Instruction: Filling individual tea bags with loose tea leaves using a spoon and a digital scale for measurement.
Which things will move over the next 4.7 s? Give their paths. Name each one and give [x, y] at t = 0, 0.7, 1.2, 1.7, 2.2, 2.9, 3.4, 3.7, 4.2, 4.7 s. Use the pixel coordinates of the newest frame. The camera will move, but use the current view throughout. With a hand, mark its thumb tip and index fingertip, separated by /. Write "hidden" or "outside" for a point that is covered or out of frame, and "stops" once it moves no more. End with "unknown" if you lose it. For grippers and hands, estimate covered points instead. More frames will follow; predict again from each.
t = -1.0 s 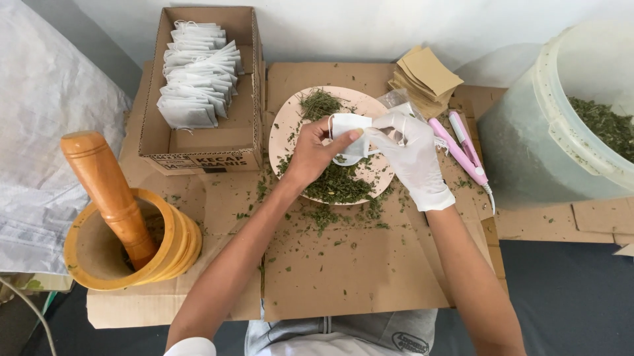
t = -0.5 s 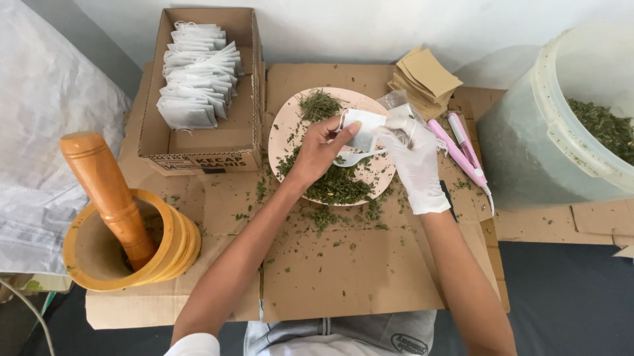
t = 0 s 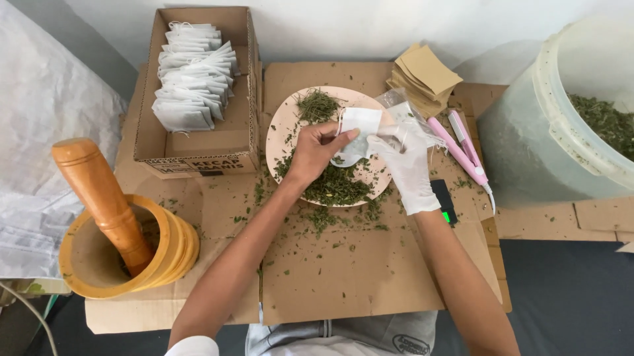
white filled tea bag: [359, 132] [359, 132] [358, 143] [358, 144] [357, 146] [360, 144] [398, 156] [446, 177] [449, 189] [449, 189]
left hand: [352, 136]/[355, 131] [366, 153]/[364, 137] [364, 150]/[364, 153] [361, 141]/[363, 141] [359, 139]/[360, 148] [353, 138]/[355, 140] [392, 144]/[394, 149] [442, 163]/[441, 166] [452, 176]/[454, 176] [449, 176]/[450, 175]
right hand: [368, 138]/[377, 131] [371, 138]/[376, 133] [372, 141]/[379, 139] [385, 142]/[380, 125] [371, 144]/[378, 139] [375, 142]/[380, 139] [414, 160]/[419, 156] [465, 182]/[469, 178] [472, 192]/[471, 195] [470, 195]/[476, 194]

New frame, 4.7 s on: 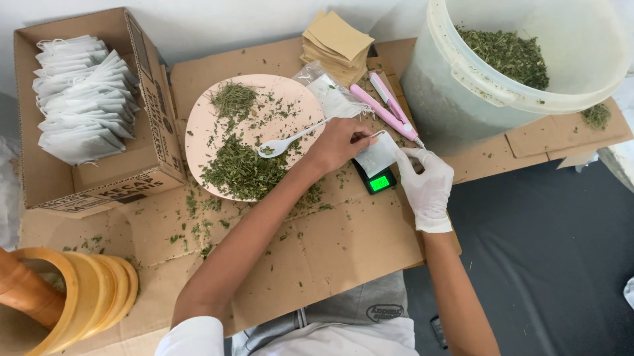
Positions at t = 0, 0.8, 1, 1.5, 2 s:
white filled tea bag: [377, 153] [377, 154] [377, 154] [377, 154] [358, 147]
left hand: [373, 140]/[375, 139] [365, 132]/[366, 137] [363, 133]/[363, 138] [362, 134]/[363, 139] [355, 131]/[354, 112]
right hand: [398, 154]/[403, 152] [412, 151]/[413, 149] [413, 150]/[414, 149] [401, 153]/[408, 153] [379, 144]/[379, 139]

